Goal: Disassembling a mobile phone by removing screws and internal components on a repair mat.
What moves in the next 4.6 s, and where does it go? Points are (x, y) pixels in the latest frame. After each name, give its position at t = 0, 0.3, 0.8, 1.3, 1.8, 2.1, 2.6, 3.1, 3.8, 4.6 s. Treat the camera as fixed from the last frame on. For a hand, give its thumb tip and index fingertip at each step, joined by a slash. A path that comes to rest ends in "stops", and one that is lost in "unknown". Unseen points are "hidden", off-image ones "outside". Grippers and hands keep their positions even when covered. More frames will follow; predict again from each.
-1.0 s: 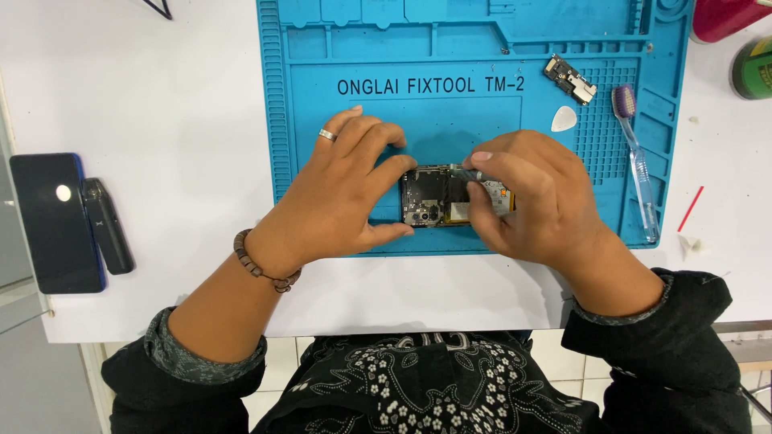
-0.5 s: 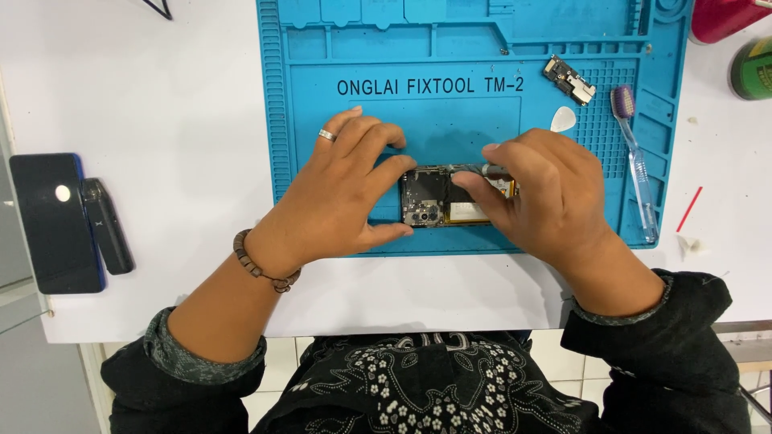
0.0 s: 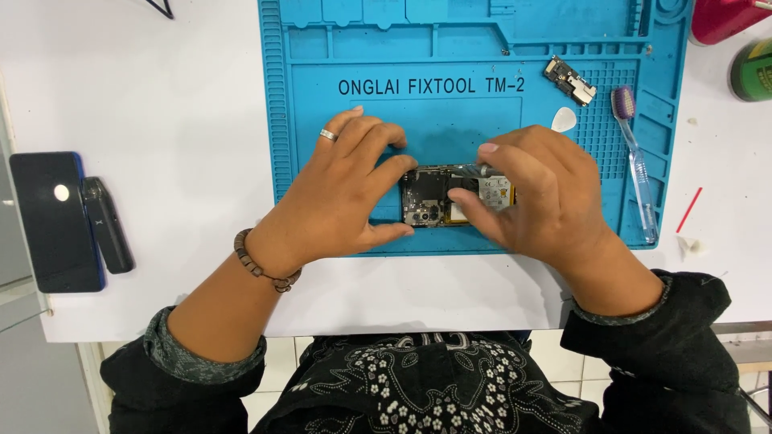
right hand: (454, 192)/(486, 152) (471, 171)/(484, 156) (453, 188)/(481, 153) (482, 174)/(478, 160) (467, 172)/(486, 155) (477, 174)/(481, 150) (472, 171)/(487, 154) (456, 181)/(486, 152) (461, 178)/(487, 153) (469, 173)/(483, 154)

